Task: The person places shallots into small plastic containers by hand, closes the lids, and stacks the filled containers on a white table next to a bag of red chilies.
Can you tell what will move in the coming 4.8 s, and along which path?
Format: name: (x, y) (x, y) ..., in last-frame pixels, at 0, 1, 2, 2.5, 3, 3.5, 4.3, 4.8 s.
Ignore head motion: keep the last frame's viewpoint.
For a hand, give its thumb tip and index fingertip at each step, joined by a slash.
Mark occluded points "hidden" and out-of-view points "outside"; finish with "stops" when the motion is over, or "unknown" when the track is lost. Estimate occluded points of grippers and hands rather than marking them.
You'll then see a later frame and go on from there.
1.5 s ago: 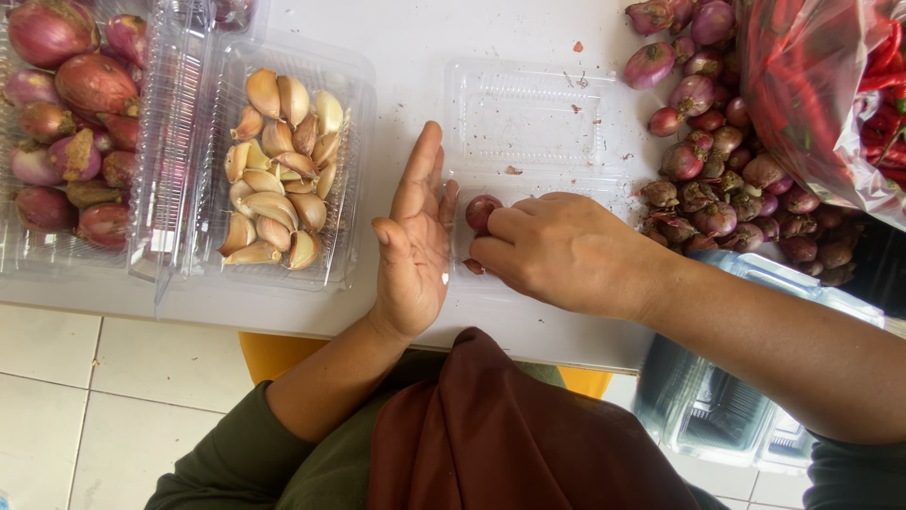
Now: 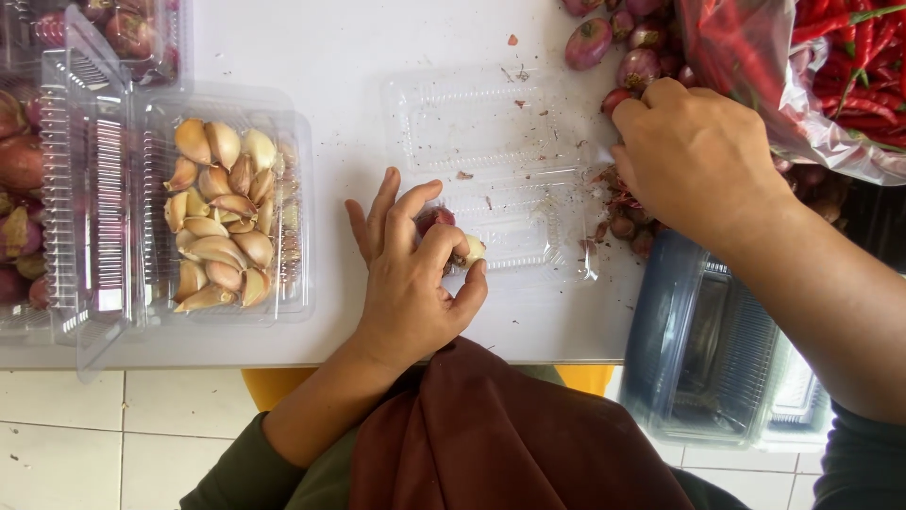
large purple shallot: (587, 42) (587, 42) (586, 69) (552, 125) (498, 214) (509, 212) stops
left hand: (473, 262)/(461, 266) (484, 270)/(472, 213) (481, 262)/(480, 210) (485, 264)/(475, 211) (496, 263)/(492, 215) (499, 266)/(488, 211) (497, 263)/(489, 210) (496, 264)/(493, 218)
right hand: (617, 154)/(639, 133) (501, 241)/(488, 232) (612, 77)/(606, 41) (560, 159)/(571, 111) (512, 232)/(520, 203) (562, 159)/(562, 139) (565, 226)/(570, 210) (549, 242)/(553, 230)

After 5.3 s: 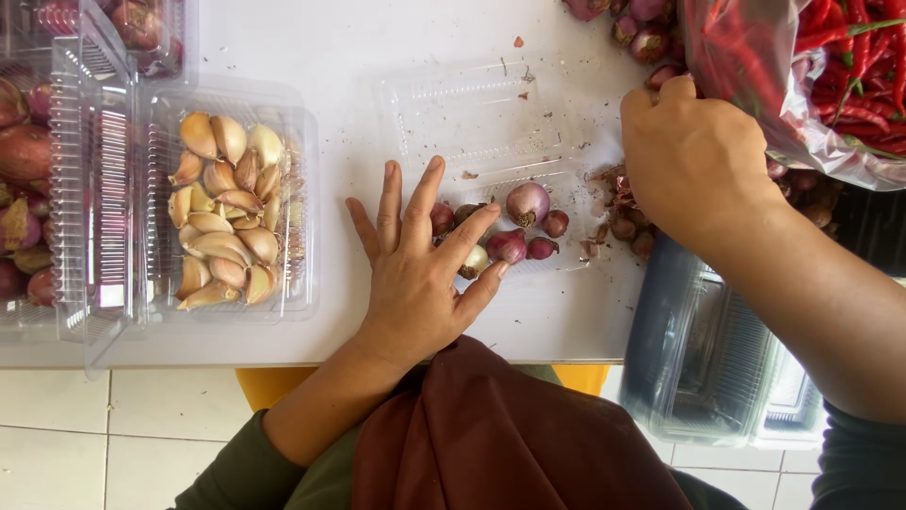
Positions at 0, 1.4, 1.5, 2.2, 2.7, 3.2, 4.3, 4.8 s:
light brown shallot: hidden (557, 225) (550, 236) (548, 233) (546, 238) (573, 228) (585, 221) (565, 243)
left hand: (501, 262)/(497, 213) (504, 261)/(492, 251) (507, 260)/(498, 226) (477, 256)/(411, 167) (465, 264)/(406, 166) (537, 288)/(518, 231) (553, 262)/(548, 275) (559, 268)/(554, 279)
right hand: (665, 148)/(657, 121) (550, 237)/(544, 224) (548, 252)/(540, 235) (601, 194)/(586, 185) (560, 256)/(548, 211) (585, 252)/(578, 229) (588, 235)/(575, 225) (586, 282)/(557, 241)

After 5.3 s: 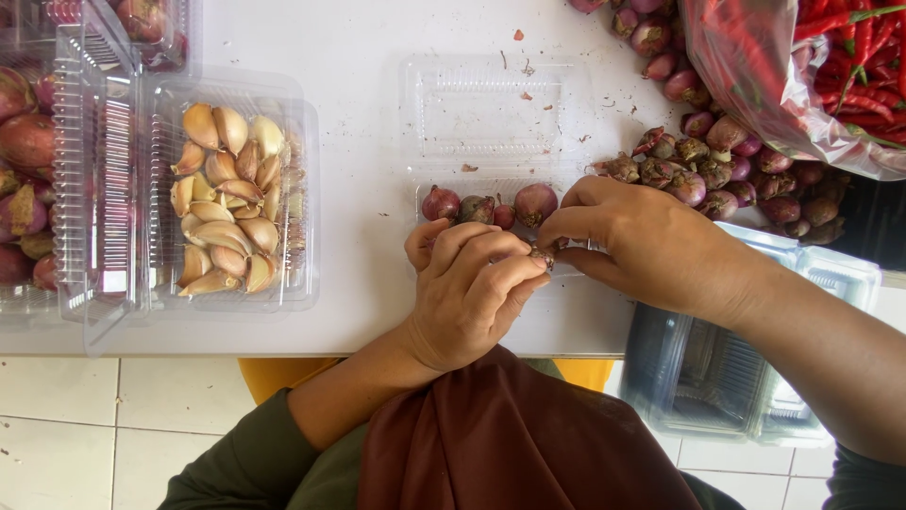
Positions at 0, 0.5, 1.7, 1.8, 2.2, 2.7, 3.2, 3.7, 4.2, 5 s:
clear plastic clamshell container: (494, 170) (494, 170) (494, 170) (494, 170) (494, 170) (494, 170) (497, 197) (491, 224) (481, 225) (378, 22)
round red shallot: (440, 205) (440, 205) (440, 205) (440, 205) (440, 205) (440, 205) (440, 205) (440, 205) (440, 205) (318, 14)
small purple shallot: (424, 248) (424, 248) (424, 248) (424, 248) (424, 248) (424, 248) (424, 248) (424, 248) (378, 173) (310, 60)
pale white shallot: (462, 250) (462, 250) (462, 250) (462, 250) (462, 250) (462, 250) (462, 250) (462, 250) (462, 250) (365, 56)
dark brown shallot: (477, 211) (477, 211) (477, 211) (477, 211) (477, 211) (477, 211) (477, 211) (477, 211) (477, 211) (373, 15)
large purple shallot: (535, 204) (535, 204) (535, 204) (535, 204) (535, 204) (535, 204) (535, 204) (535, 204) (535, 204) outside
magenta shallot: (498, 242) (498, 242) (498, 242) (498, 242) (498, 242) (498, 242) (498, 242) (498, 242) (498, 242) (396, 47)
left hand: (538, 260)/(535, 264) (534, 258)/(529, 253) (517, 249)/(527, 227) (518, 252)/(530, 232) (507, 253)/(537, 231) (541, 299)/(513, 240) (397, 312)/(334, 184) (428, 250)/(356, 190) (472, 279)/(426, 246) (468, 281)/(445, 245)
right hand: (558, 262)/(541, 247) (554, 253)/(550, 238) (552, 231)/(546, 241) (552, 229)/(533, 222) (564, 222)/(528, 200) (587, 158)/(596, 122) (764, 96)/(615, 123) (558, 249)/(544, 164) (540, 291)/(513, 220) (464, 83)/(419, 8)

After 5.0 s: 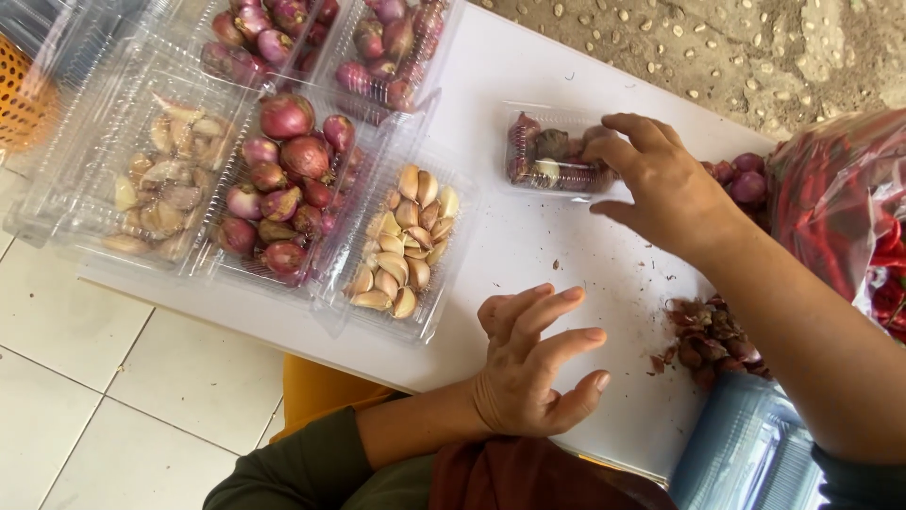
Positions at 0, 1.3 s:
clear plastic clamshell container: (561, 153) (485, 96)
round red shallot: (522, 135) (457, 129)
small purple shallot: (518, 167) (482, 143)
pale white shallot: (545, 173) (499, 122)
dark brown shallot: (552, 144) (476, 109)
large purple shallot: (597, 142) (485, 59)
magenta shallot: (573, 176) (506, 98)
right hand: (599, 210)/(590, 152) (543, 107)/(517, 86)

